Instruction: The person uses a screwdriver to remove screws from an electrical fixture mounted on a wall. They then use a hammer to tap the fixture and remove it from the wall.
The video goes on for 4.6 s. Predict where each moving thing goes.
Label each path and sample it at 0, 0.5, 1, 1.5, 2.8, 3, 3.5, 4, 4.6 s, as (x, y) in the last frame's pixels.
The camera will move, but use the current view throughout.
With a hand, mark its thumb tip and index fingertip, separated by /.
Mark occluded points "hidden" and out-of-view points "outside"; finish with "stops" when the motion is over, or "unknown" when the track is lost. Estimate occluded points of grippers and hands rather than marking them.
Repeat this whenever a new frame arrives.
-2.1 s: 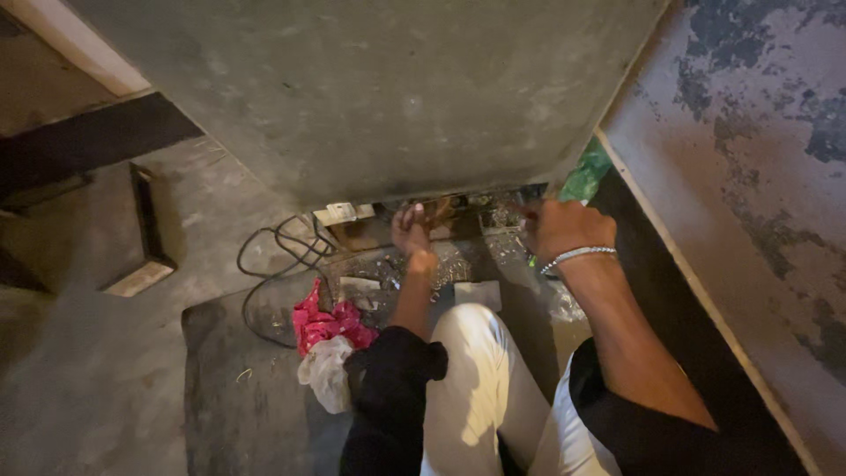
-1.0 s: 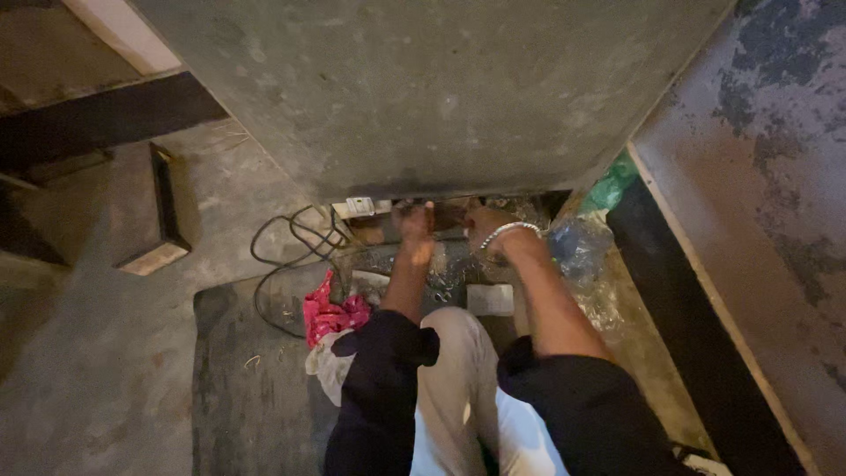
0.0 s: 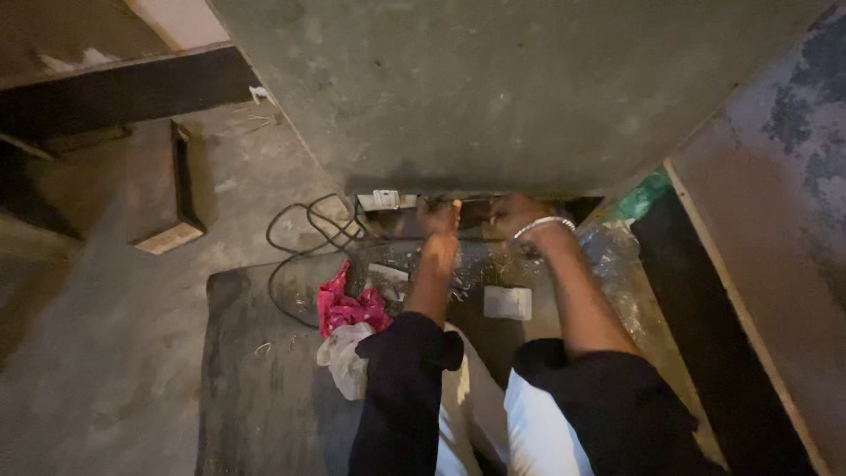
red-handled screwdriver: (485, 219) (532, 236) (520, 255) (519, 259) (510, 255) (511, 253) (512, 253) (513, 231) (510, 232)
left hand: (420, 186)/(442, 190) (466, 204)/(453, 202) (464, 219)/(430, 206) (472, 244)/(467, 201) (466, 234)/(462, 233) (472, 230)/(470, 225) (467, 224)/(468, 218) (465, 235)/(462, 234) (466, 232)/(464, 228)
right hand: (498, 226)/(495, 214) (539, 254)/(534, 236) (524, 268)/(523, 255) (520, 271)/(524, 255) (512, 269)/(512, 256) (510, 270)/(514, 252) (519, 276)/(523, 275) (514, 255)/(520, 244) (507, 244)/(522, 245)

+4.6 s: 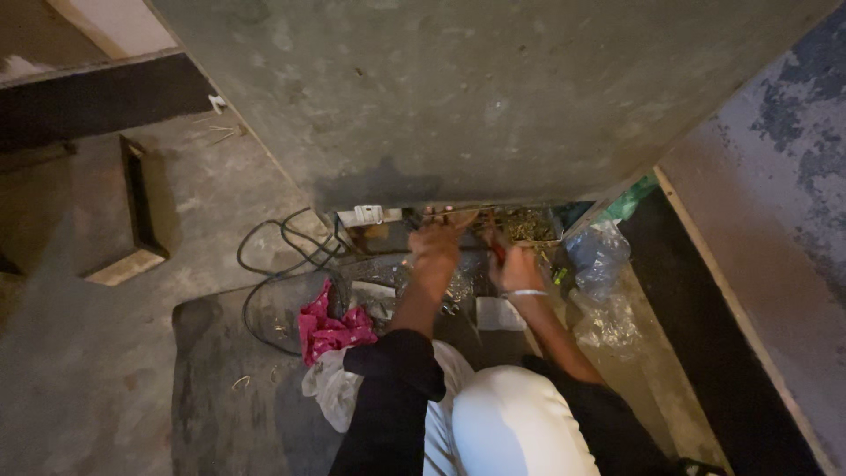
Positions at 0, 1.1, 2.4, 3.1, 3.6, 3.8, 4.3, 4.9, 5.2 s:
red-handled screwdriver: (493, 243) (501, 290) (536, 284) (554, 285) (570, 292) (561, 293) (561, 295) (568, 290) (556, 298)
left hand: (448, 244)/(446, 241) (449, 250)/(445, 245) (450, 246)/(446, 247) (454, 245)/(452, 212) (457, 243)/(454, 210) (456, 253)/(449, 230) (455, 251)/(451, 217) (451, 248)/(450, 217) (453, 245)/(454, 209)
right hand: (491, 256)/(507, 255) (505, 310)/(509, 288) (538, 307)/(544, 299) (561, 315)/(559, 293) (572, 313)/(573, 296) (563, 317)/(563, 300) (563, 318)/(562, 297) (569, 322)/(570, 307) (561, 326)/(563, 309)

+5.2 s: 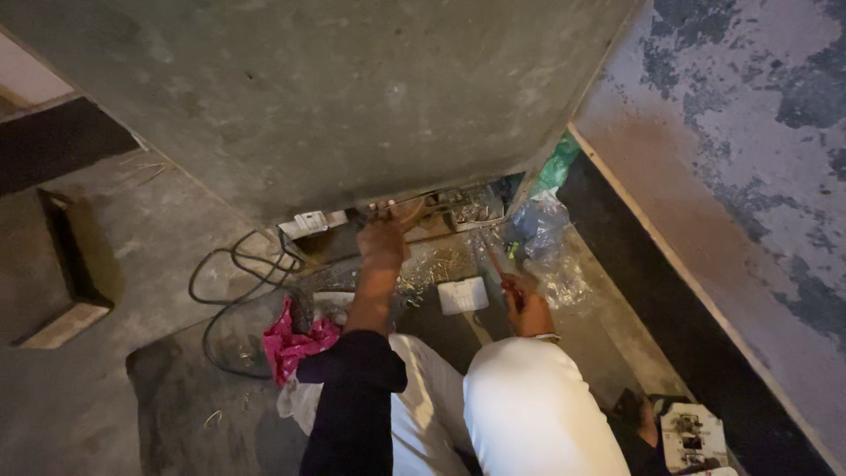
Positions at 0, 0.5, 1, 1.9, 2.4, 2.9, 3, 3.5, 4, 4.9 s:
red-handled screwdriver: (498, 268) (493, 270) (499, 260) (514, 247) (511, 248) (504, 260) (504, 260) (501, 261) (497, 257) (499, 266)
left hand: (396, 236)/(391, 201) (397, 247)/(391, 238) (395, 245)/(390, 238) (399, 243)/(394, 234) (398, 239)/(392, 200) (398, 244)/(395, 240) (396, 247)/(393, 239) (398, 243)/(393, 226) (398, 236)/(391, 196) (397, 240)/(389, 199)
right hand: (507, 294)/(507, 277) (495, 284)/(495, 272) (503, 280)/(500, 265) (517, 276)/(520, 261) (518, 279)/(520, 267) (506, 283)/(509, 275) (508, 282)/(510, 268) (504, 280)/(504, 268) (503, 279)/(501, 268) (506, 286)/(506, 270)

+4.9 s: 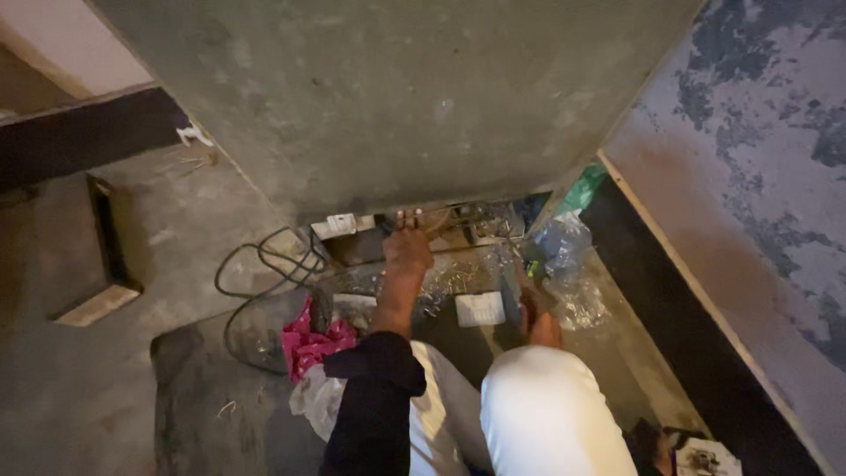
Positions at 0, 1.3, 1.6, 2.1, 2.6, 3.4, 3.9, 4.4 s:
red-handled screwdriver: (521, 284) (488, 328) (493, 329) (497, 339) (477, 337) (452, 337) (452, 339) (464, 340)
left hand: (423, 252)/(417, 212) (469, 304)/(470, 294) (476, 314)/(482, 308) (477, 316)/(483, 316) (451, 308)/(458, 312) (427, 297)/(433, 308) (426, 307)/(437, 313) (446, 310)/(452, 305)

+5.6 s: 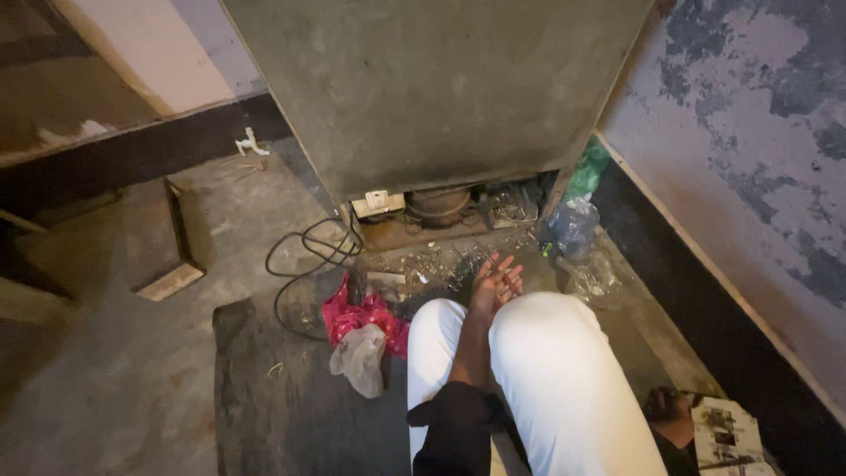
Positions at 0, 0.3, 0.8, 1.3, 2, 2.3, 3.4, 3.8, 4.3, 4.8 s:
red-handled screwdriver: (496, 279) (498, 276) (499, 276) (489, 277) (493, 259) (480, 267) (374, 259) (361, 259) (325, 267) (339, 277)
left hand: (500, 267)/(496, 254) (491, 261)/(486, 250) (486, 252)/(478, 247) (479, 248)/(467, 241) (495, 270)/(498, 261) (478, 259)/(483, 252) (385, 257)/(370, 245) (374, 270)/(353, 254) (327, 269)/(309, 262) (336, 281)/(325, 271)

